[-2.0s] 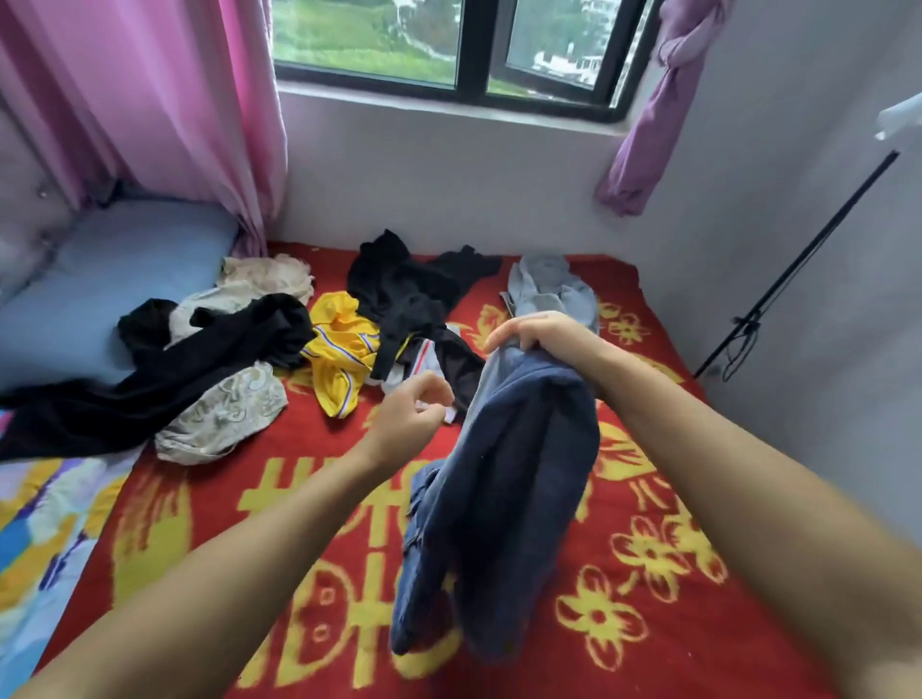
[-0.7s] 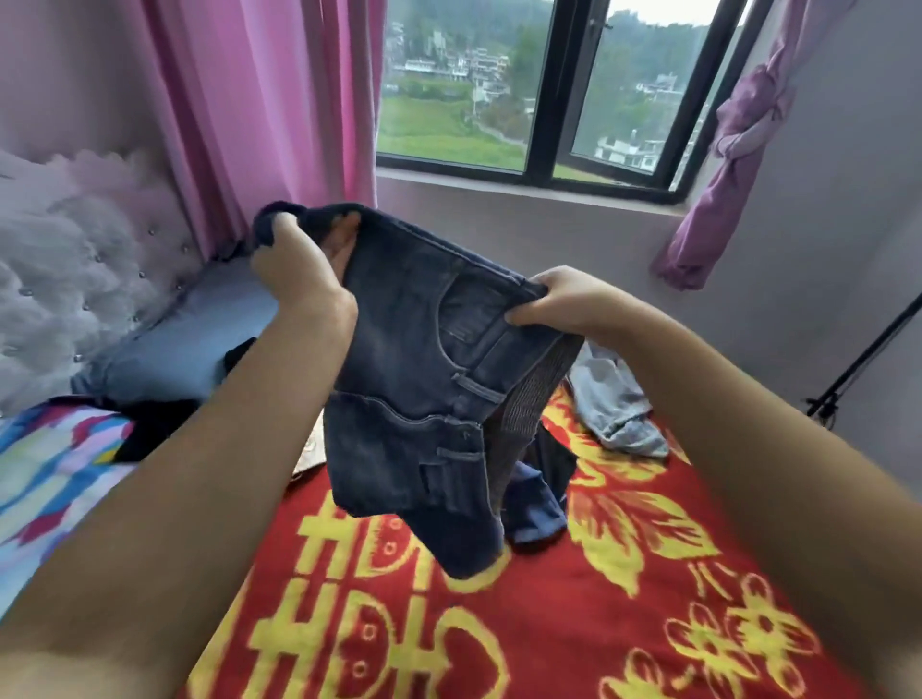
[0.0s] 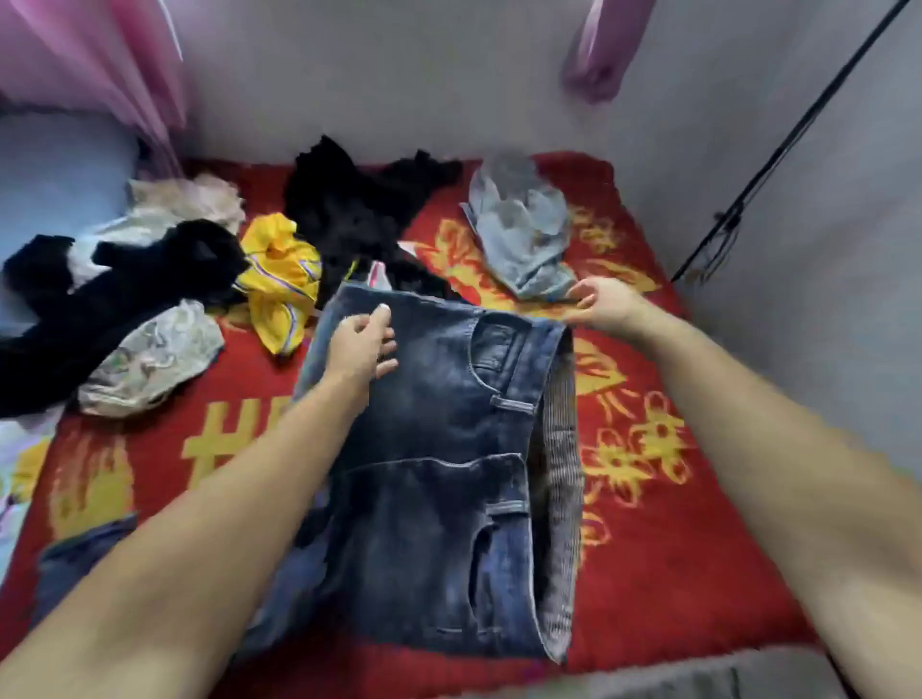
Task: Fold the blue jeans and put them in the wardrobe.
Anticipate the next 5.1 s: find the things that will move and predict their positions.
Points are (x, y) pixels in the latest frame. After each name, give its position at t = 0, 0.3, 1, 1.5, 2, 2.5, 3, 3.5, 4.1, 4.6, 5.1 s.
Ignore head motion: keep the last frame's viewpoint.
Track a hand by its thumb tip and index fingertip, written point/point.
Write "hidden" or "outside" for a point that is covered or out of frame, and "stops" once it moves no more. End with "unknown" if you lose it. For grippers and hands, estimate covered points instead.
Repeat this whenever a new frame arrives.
blue jeans: (425, 468) (412, 495) (431, 489) (430, 499) (511, 478) (498, 497) (459, 463) (425, 444) (328, 455) (370, 448) (388, 461)
left hand: (392, 309)/(392, 321) (505, 530)/(509, 534) (546, 544)/(528, 504) (551, 582)/(532, 526) (662, 530)/(645, 514) (348, 514)/(340, 500) (281, 518)/(272, 529) (200, 451)/(183, 442) (101, 426)/(95, 430) (148, 486)/(135, 491) (216, 667)/(227, 620)
right hand: (555, 324)/(565, 304) (573, 477)/(571, 476) (512, 424)/(515, 429) (534, 432)/(533, 432) (628, 416)/(629, 406) (482, 454)/(469, 449) (408, 456)/(404, 451) (372, 469)/(373, 471) (323, 418)/(328, 420) (299, 479)/(288, 452) (327, 517)/(316, 527)

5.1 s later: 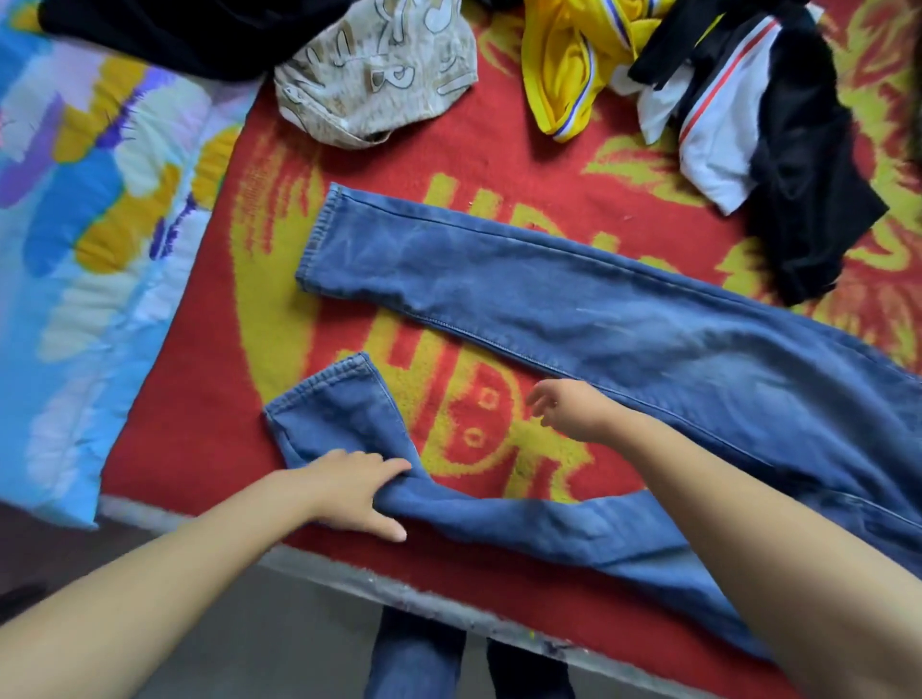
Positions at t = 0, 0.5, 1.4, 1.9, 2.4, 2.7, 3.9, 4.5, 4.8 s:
blue jeans: (677, 382) (726, 513) (634, 406) (609, 407) (592, 447) (585, 456) (596, 488) (623, 494) (634, 489)
left hand: (402, 527)/(406, 461) (375, 506)/(352, 515) (359, 343)/(333, 309) (265, 337)/(235, 322) (406, 238)/(430, 199) (400, 246)/(405, 234) (697, 478)/(678, 455) (738, 468)/(736, 461) (691, 574)/(745, 564)
right hand: (554, 407)/(527, 405) (573, 580)/(550, 489) (568, 422)/(570, 427) (547, 410)/(538, 382) (643, 305)/(635, 255) (632, 303)/(638, 296) (866, 479)/(830, 464) outside/(918, 407) outside

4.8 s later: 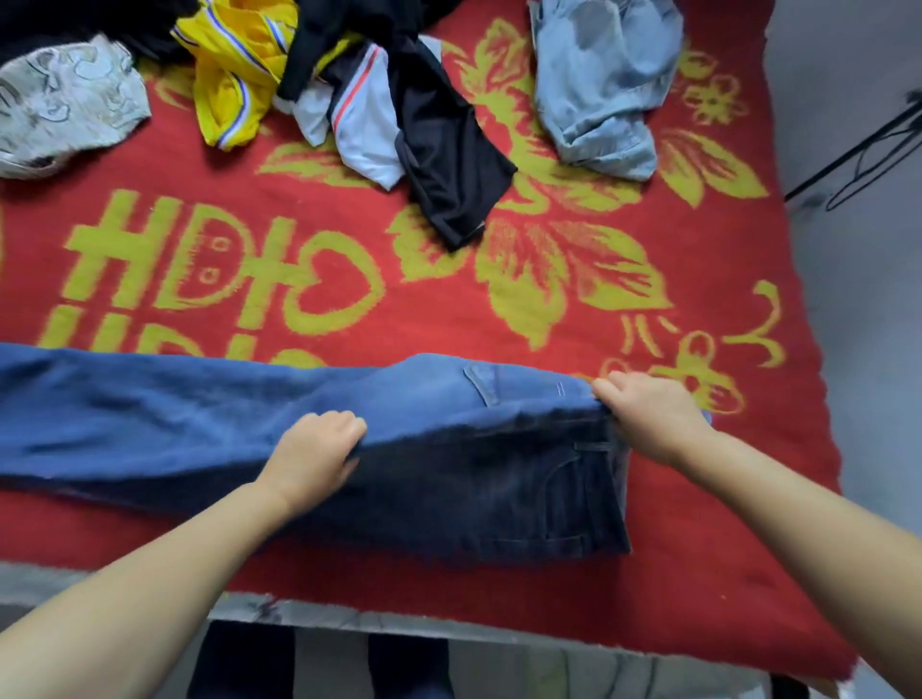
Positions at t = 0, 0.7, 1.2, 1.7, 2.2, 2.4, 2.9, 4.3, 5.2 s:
blue jeans: (382, 447) (360, 456) (405, 468) (397, 457) (397, 457) (397, 457) (397, 457) (392, 451) (538, 461)
left hand: (336, 480)/(350, 448) (368, 499)/(371, 500) (441, 436)/(441, 387) (420, 442)/(412, 397) (272, 476)/(262, 440) (199, 509)/(210, 457) outside outside (176, 447)/(173, 395)
right hand: (626, 434)/(616, 407) (610, 462)/(638, 463) (648, 467)/(671, 470) (465, 457)/(458, 429) (454, 448)/(477, 407) (339, 470)/(375, 441) (177, 489)/(172, 438) (30, 438)/(63, 397) (214, 438)/(240, 403)

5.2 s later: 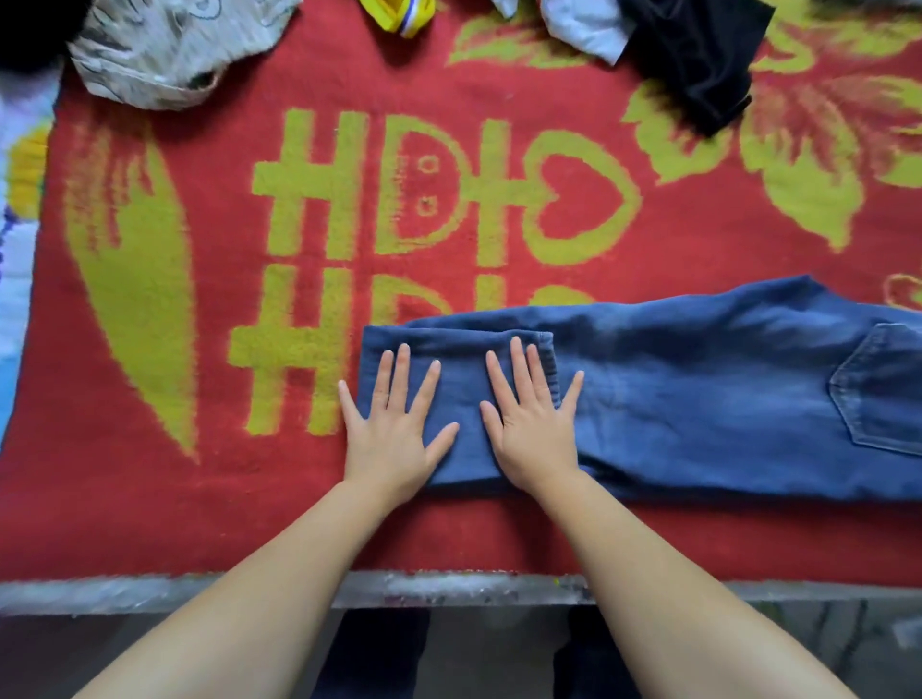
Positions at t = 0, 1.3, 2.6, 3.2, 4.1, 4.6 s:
blue jeans: (648, 396) (648, 396) outside outside (844, 381) (822, 382)
left hand: (449, 419)/(425, 359) (689, 392)/(653, 333) outside outside (779, 378)/(736, 398) (802, 305)/(789, 256)
right hand: (484, 404)/(493, 360) (800, 368)/(823, 324) outside outside outside (918, 352)/outside

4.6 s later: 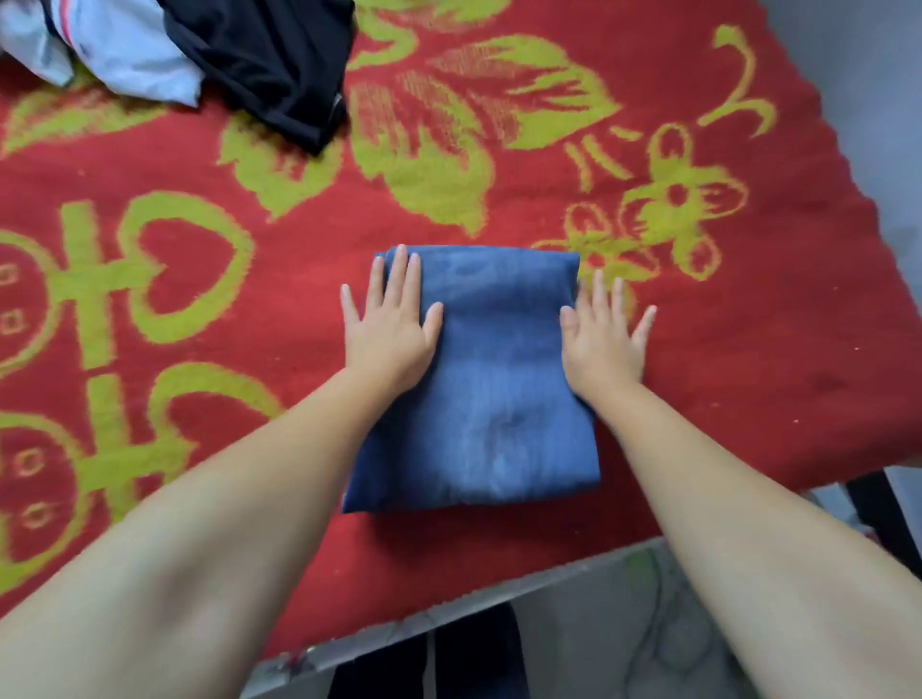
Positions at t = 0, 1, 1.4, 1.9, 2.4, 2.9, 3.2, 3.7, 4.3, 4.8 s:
blue jeans: (483, 378) (481, 366) (482, 344) (215, 308) hidden hidden hidden hidden outside outside
left hand: (434, 309)/(413, 260) (439, 462)/(455, 407) (454, 467)/(468, 383) (182, 412)/(200, 268) unknown
right hand: (566, 318)/(583, 280) (535, 481)/(495, 408) (539, 427)/(491, 365) (349, 366)/(211, 265) unknown

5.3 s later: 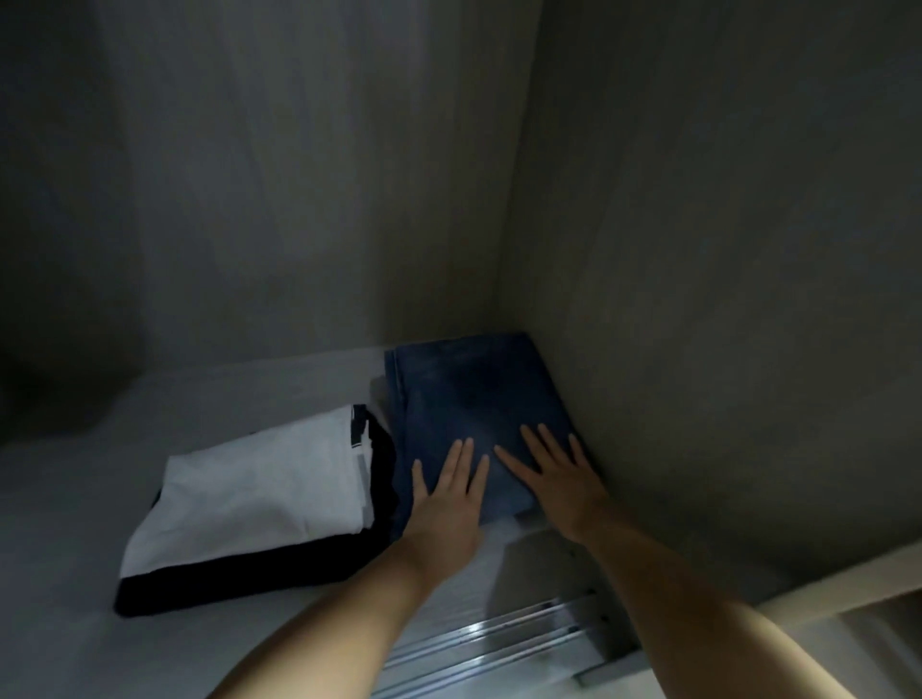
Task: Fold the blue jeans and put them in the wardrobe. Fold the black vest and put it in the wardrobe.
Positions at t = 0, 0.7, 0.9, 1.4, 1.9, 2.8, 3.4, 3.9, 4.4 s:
left hand: (479, 518)/(481, 452) (538, 156)/(497, 209) outside unknown
right hand: (539, 486)/(502, 437) (598, 229)/(590, 236) outside unknown

